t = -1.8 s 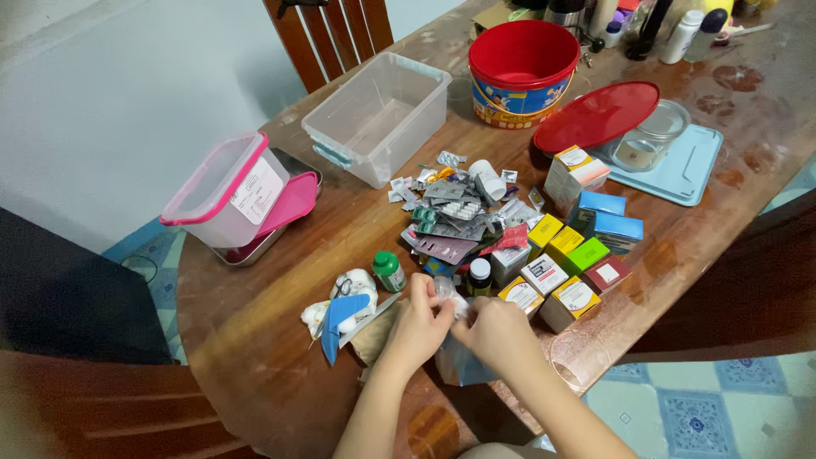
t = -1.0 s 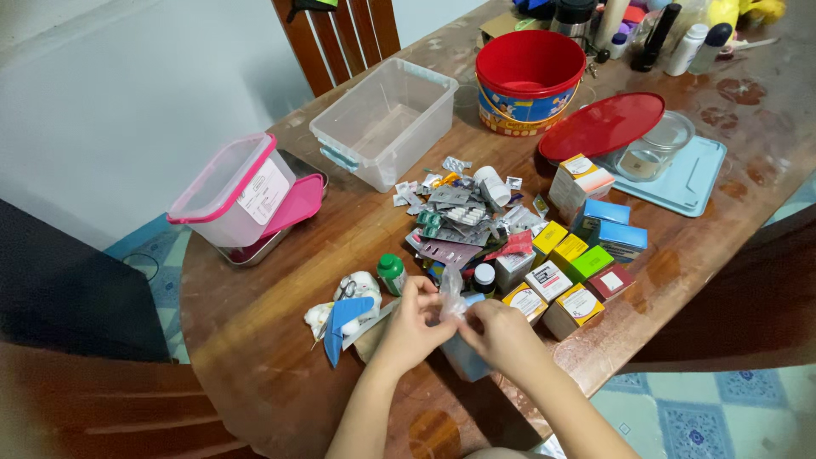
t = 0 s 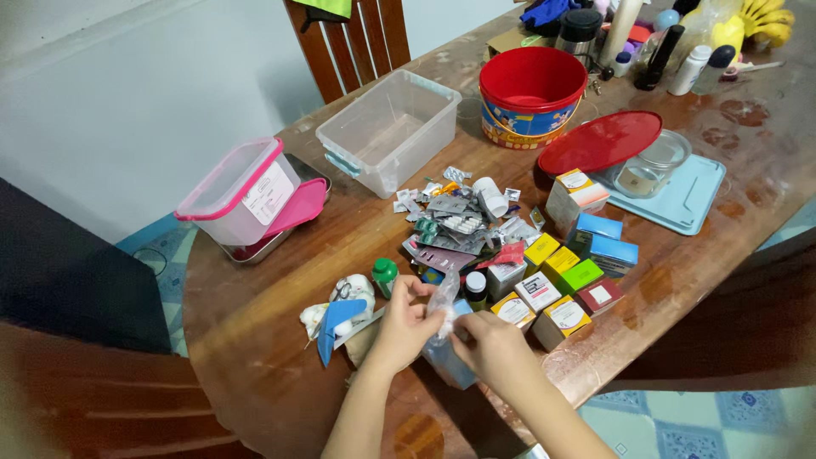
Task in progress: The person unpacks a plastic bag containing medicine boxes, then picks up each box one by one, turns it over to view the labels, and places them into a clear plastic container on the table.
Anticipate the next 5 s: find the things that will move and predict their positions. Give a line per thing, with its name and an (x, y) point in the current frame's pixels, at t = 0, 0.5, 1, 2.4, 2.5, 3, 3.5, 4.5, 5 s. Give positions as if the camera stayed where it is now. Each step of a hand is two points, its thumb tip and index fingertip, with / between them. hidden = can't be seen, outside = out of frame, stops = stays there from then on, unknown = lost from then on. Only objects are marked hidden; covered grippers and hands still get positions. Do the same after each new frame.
translucent plastic bag: (446, 342) (463, 333) (460, 345) (463, 342) (462, 340) (463, 347) (467, 348) (469, 337) (467, 336)
left hand: (442, 313)/(423, 290) (456, 321)/(424, 317) (446, 321)/(419, 307) (447, 329)/(443, 319) (444, 327)/(452, 300) (445, 323)/(430, 305) (454, 324)/(440, 306) (464, 340)/(447, 313) (452, 328)/(431, 302)
right hand: (453, 341)/(461, 329) (459, 331)/(472, 322) (468, 338)/(470, 324) (464, 349)/(483, 348) (466, 349)/(484, 347) (472, 345)/(475, 337) (465, 343)/(473, 334) (464, 341)/(475, 334) (472, 340)/(473, 330)

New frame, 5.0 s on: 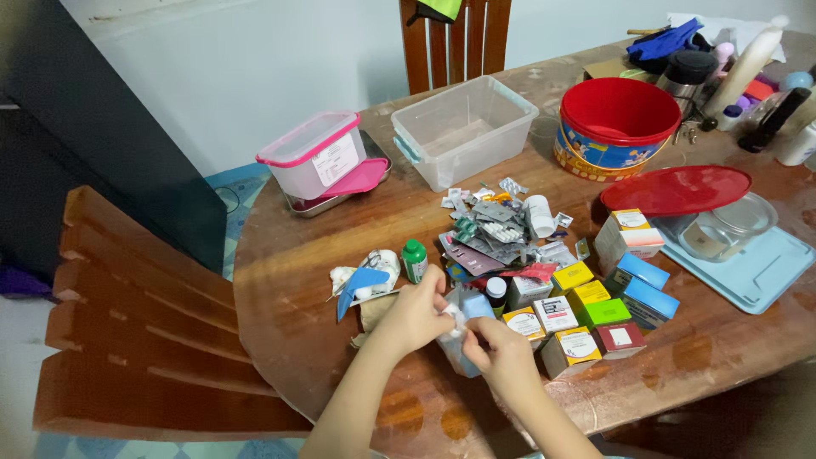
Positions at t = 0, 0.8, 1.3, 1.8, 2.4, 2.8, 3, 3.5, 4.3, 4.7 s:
translucent plastic bag: (462, 331) (457, 339) (463, 340) (463, 340) (463, 339) (467, 343) (462, 348) stops
left hand: (450, 319)/(438, 290) (445, 323)/(452, 309) (440, 346)/(453, 317) (444, 323)/(439, 311) (449, 324)/(455, 304) (456, 304)/(461, 309) (453, 301)/(456, 301) (460, 321)/(452, 299) (452, 315)/(450, 294) (439, 319)/(437, 324)
right hand: (465, 337)/(470, 328) (469, 332)/(466, 317) (478, 320)/(487, 326) (474, 327)/(482, 325) (467, 336)/(477, 314) (479, 323)/(487, 306) (471, 317)/(480, 306) (460, 335)/(474, 325) (465, 331)/(476, 330) (482, 305)/(480, 309)

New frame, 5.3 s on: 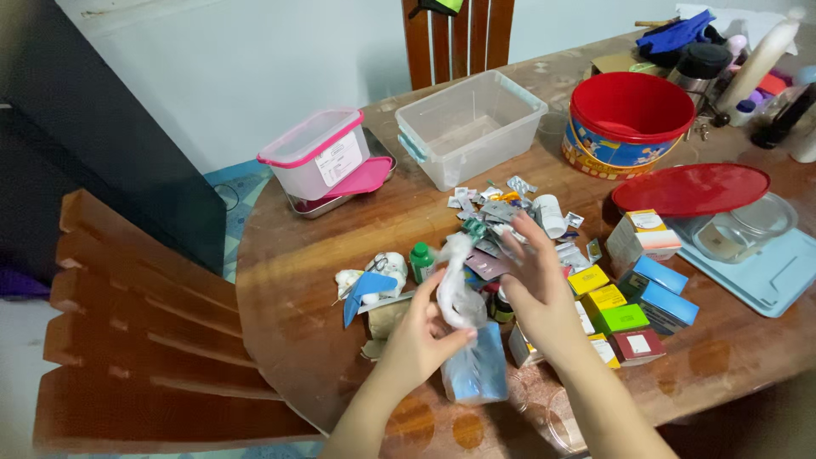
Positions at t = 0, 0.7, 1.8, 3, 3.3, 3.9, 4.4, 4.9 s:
translucent plastic bag: (467, 325) (463, 319) (478, 335) (468, 338) (476, 330) (472, 334) (482, 333) (485, 353)
left hand: (468, 339)/(439, 276) (465, 319)/(435, 265) (451, 322)/(449, 297) (435, 312)/(457, 308) (401, 323)/(407, 300) (457, 342)/(459, 297) (448, 348)/(447, 319) (441, 363)/(416, 351)
right hand: (510, 280)/(518, 227) (487, 319)/(482, 308) (488, 340)/(495, 319) (492, 346)/(488, 306) (546, 327)/(543, 309) (488, 350)/(480, 345) (491, 370)/(465, 343) (502, 377)/(510, 369)

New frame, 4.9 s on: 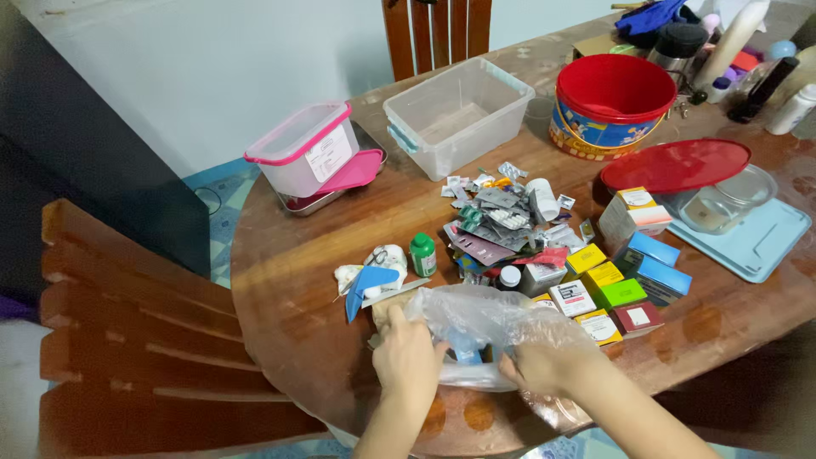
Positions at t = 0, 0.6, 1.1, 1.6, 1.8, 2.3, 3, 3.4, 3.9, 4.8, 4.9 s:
translucent plastic bag: (487, 335) (504, 339) (485, 336) (481, 355) (466, 369) (467, 351) (481, 367) (479, 366) (361, 333) (406, 249) (415, 204)
blue and orange paracetamol box: hidden hidden hidden (475, 352) (502, 322) (535, 282) (528, 274) (526, 274) (511, 302) (474, 79) (446, 31)
blue and orange paracetamol box: hidden hidden hidden hidden hidden (489, 369) hidden hidden (437, 328) (346, 348) (338, 358)
left hand: (445, 348)/(419, 339) (433, 363)/(440, 330) (425, 338)/(433, 323) (428, 326)/(424, 324) (431, 340)/(429, 336) (475, 386)/(485, 384) (493, 366)/(485, 356) (489, 371)/(483, 365) (417, 327)/(435, 323) (314, 341)/(330, 319) (307, 358)/(322, 333)
right hand: (506, 357)/(512, 349) (460, 343)/(457, 324) (470, 365)/(459, 322) (501, 369)/(502, 303) (542, 337)/(533, 278) (582, 289)/(572, 236) (567, 286)/(565, 236) (564, 285)/(558, 236) (540, 281)/(509, 267) (502, 75)/(494, 74) (477, 24)/(476, 13)

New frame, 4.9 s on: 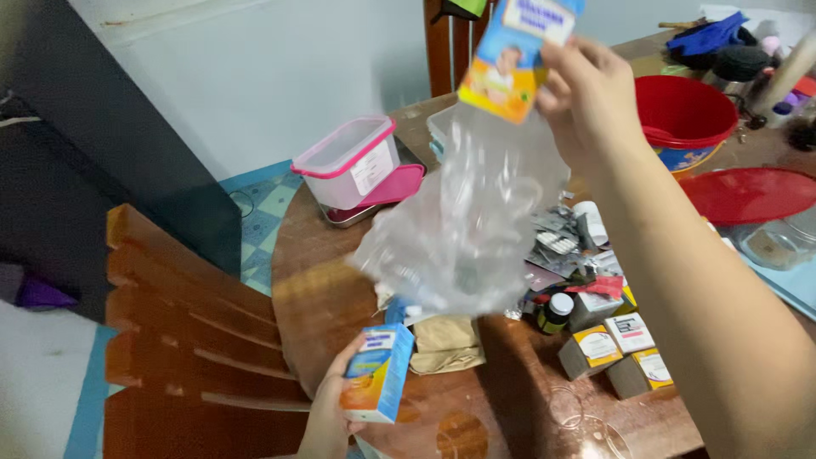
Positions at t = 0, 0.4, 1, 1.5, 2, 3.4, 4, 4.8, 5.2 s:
translucent plastic bag: (465, 223) (440, 181) (455, 184) stops
blue and orange paracetamol box: (520, 54) (459, 116) (624, 285) (644, 359) (595, 359) (618, 392) (587, 374) (765, 130) (745, 213)
blue and orange paracetamol box: (377, 374) (427, 332) (476, 327) (504, 341) (495, 332) (458, 357) (490, 379) (587, 115) (532, 158)
left hand: (347, 372)/(361, 346) (402, 357)/(395, 300) (442, 332)/(470, 295) (477, 329)/(535, 330) (462, 311)/(514, 318) (439, 323)/(487, 325) (457, 370)/(501, 358) (556, 123)/(605, 116) (501, 172)/(559, 162)
right hand: (556, 48)/(553, 36) (467, 125)/(488, 88) (636, 268)/(595, 253) (661, 334)/(610, 309) (662, 357)/(640, 299) (654, 400)/(647, 341) (635, 427)/(607, 357) (739, 173)/(787, 106) (741, 265)/(782, 172)

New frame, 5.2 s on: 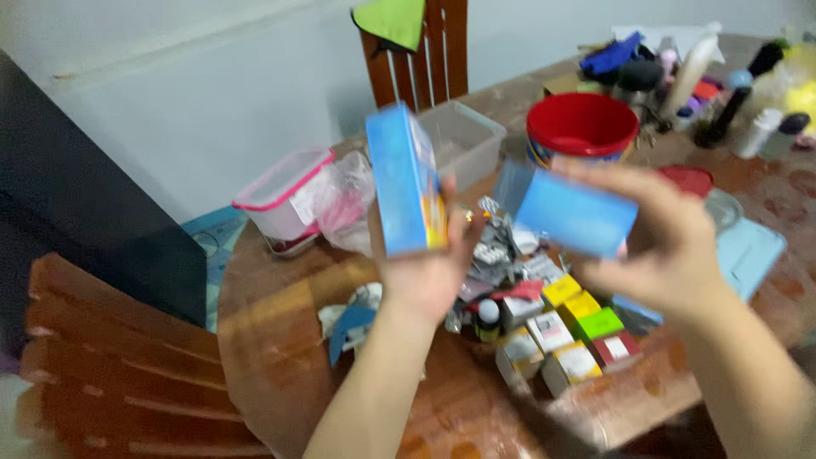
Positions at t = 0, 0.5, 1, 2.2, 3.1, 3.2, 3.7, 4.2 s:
blue and orange paracetamol box: (567, 213) (438, 258) (411, 265) (392, 284) (385, 289) (383, 290) (383, 294) (420, 293)
blue and orange paracetamol box: (407, 181) (334, 239) (328, 248) (318, 245) (320, 245) (323, 246) (330, 249) (331, 262)
left hand: (382, 196)/(426, 183) (322, 236)/(347, 229) (325, 237)/(346, 236) (311, 241)/(345, 233) (310, 251)/(339, 230) (313, 251)/(343, 231) (325, 250)/(352, 235) (326, 244)/(349, 244)
right hand: (577, 259)/(583, 176) (464, 296)/(437, 229) (420, 307)/(411, 235) (411, 316)/(396, 249) (400, 321)/(387, 261) (399, 320)/(384, 261) (405, 331)/(387, 263) (418, 332)/(422, 265)

